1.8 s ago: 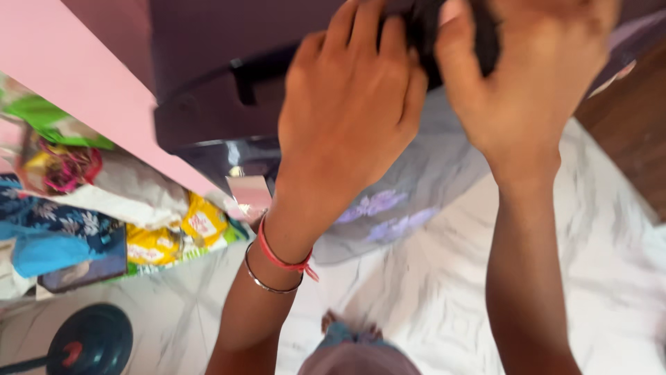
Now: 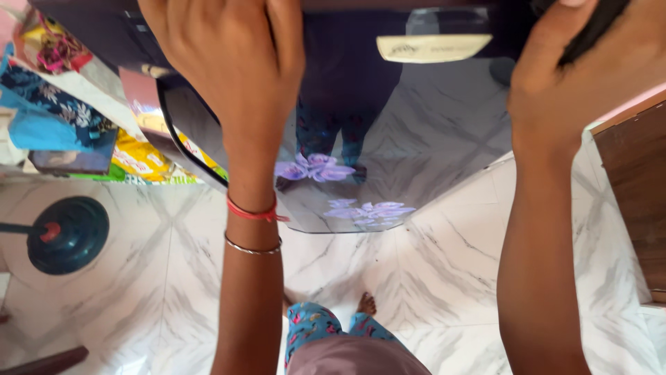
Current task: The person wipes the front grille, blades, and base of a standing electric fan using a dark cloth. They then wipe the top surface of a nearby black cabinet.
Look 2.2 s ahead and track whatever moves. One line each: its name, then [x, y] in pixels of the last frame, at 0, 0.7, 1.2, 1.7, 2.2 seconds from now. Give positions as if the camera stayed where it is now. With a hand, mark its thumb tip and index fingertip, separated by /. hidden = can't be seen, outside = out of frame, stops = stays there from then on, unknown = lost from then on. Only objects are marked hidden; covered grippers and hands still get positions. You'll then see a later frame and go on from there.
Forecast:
dark cloth: [588, 26] [496, 20] [403, 14] [519, 2] [484, 23]
left hand: outside/[263, 9] outside/[304, 0] [307, 1]/[300, 15] outside/[248, 14] [198, 30]/[211, 56]
right hand: [586, 13]/[586, 17] [487, 7]/outside [372, 0]/outside outside [414, 24]/outside

